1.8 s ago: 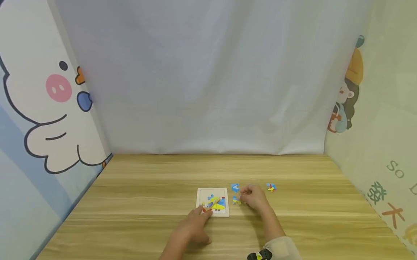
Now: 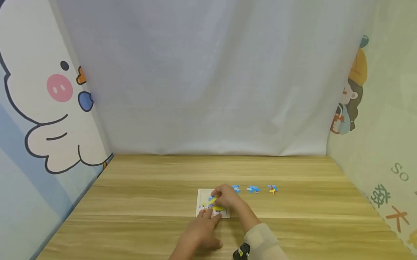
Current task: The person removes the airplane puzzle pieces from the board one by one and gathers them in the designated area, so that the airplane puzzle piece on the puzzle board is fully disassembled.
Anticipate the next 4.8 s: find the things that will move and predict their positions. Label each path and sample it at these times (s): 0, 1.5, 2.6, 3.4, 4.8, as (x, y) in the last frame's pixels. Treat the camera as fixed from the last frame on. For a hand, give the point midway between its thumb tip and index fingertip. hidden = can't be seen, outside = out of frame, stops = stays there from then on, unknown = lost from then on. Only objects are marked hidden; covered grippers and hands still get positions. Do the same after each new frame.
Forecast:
yellow and blue airplane body puzzle piece: (213, 201) (219, 196) (251, 200) (255, 200) hidden
right hand: (210, 196) (216, 186) (248, 190) (252, 192) (229, 195)

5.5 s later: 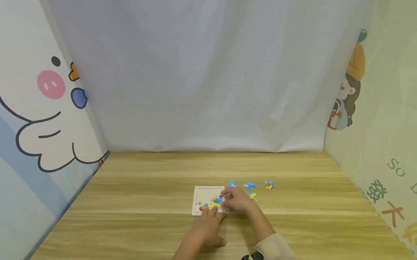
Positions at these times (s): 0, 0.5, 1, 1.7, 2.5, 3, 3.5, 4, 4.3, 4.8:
blue, yellow and red puzzle piece: (218, 199) (218, 200) (218, 199) (218, 198) (233, 196) (249, 194) (263, 193) (269, 196) stops
left hand: (222, 222) (223, 222) (222, 222) (222, 223) (224, 222) (211, 219) (204, 222) (202, 222) (204, 221) (212, 224)
right hand: (217, 196) (217, 197) (217, 196) (218, 191) (233, 191) (246, 188) (260, 188) (266, 191) stops

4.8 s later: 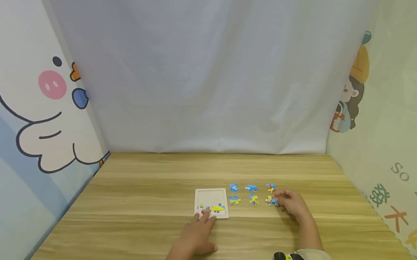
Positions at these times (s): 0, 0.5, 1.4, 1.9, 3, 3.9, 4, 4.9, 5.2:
white and red corner puzzle piece: (201, 209) (201, 209) (201, 209) (201, 209) (202, 209) (207, 198) (210, 198) (232, 210) (235, 213)
right hand: (269, 194) (266, 192) (216, 191) (204, 196) (202, 200) (206, 189) (209, 188) (230, 200) (235, 202)

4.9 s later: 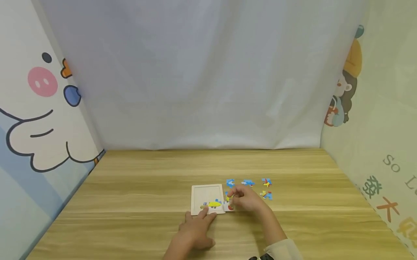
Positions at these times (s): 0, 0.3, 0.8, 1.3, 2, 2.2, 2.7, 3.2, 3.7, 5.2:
right hand: (227, 195) (231, 198) (232, 200) (231, 199) (219, 191) (215, 190) (208, 189) (200, 191) (200, 199) (203, 197)

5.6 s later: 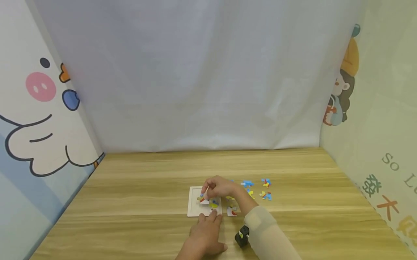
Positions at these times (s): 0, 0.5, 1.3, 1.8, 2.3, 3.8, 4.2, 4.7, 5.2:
white, red and yellow edge puzzle piece: (203, 200) (217, 200) (241, 208) (251, 210) (252, 210) hidden hidden hidden hidden
left hand: (221, 224) (221, 225) (221, 225) (221, 224) (221, 224) (198, 200) stops
right hand: (202, 191) (215, 191) (239, 199) (248, 201) (251, 202) (217, 201) (211, 202) stops

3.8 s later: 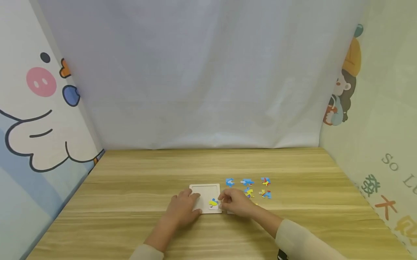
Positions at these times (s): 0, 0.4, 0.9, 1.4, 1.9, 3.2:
white, yellow and blue corner puzzle piece: (214, 204) (214, 204) (213, 204) (212, 204) (210, 202) (242, 205)
right hand: (217, 199) (212, 200) (211, 201) (210, 200) (210, 195) (240, 200)

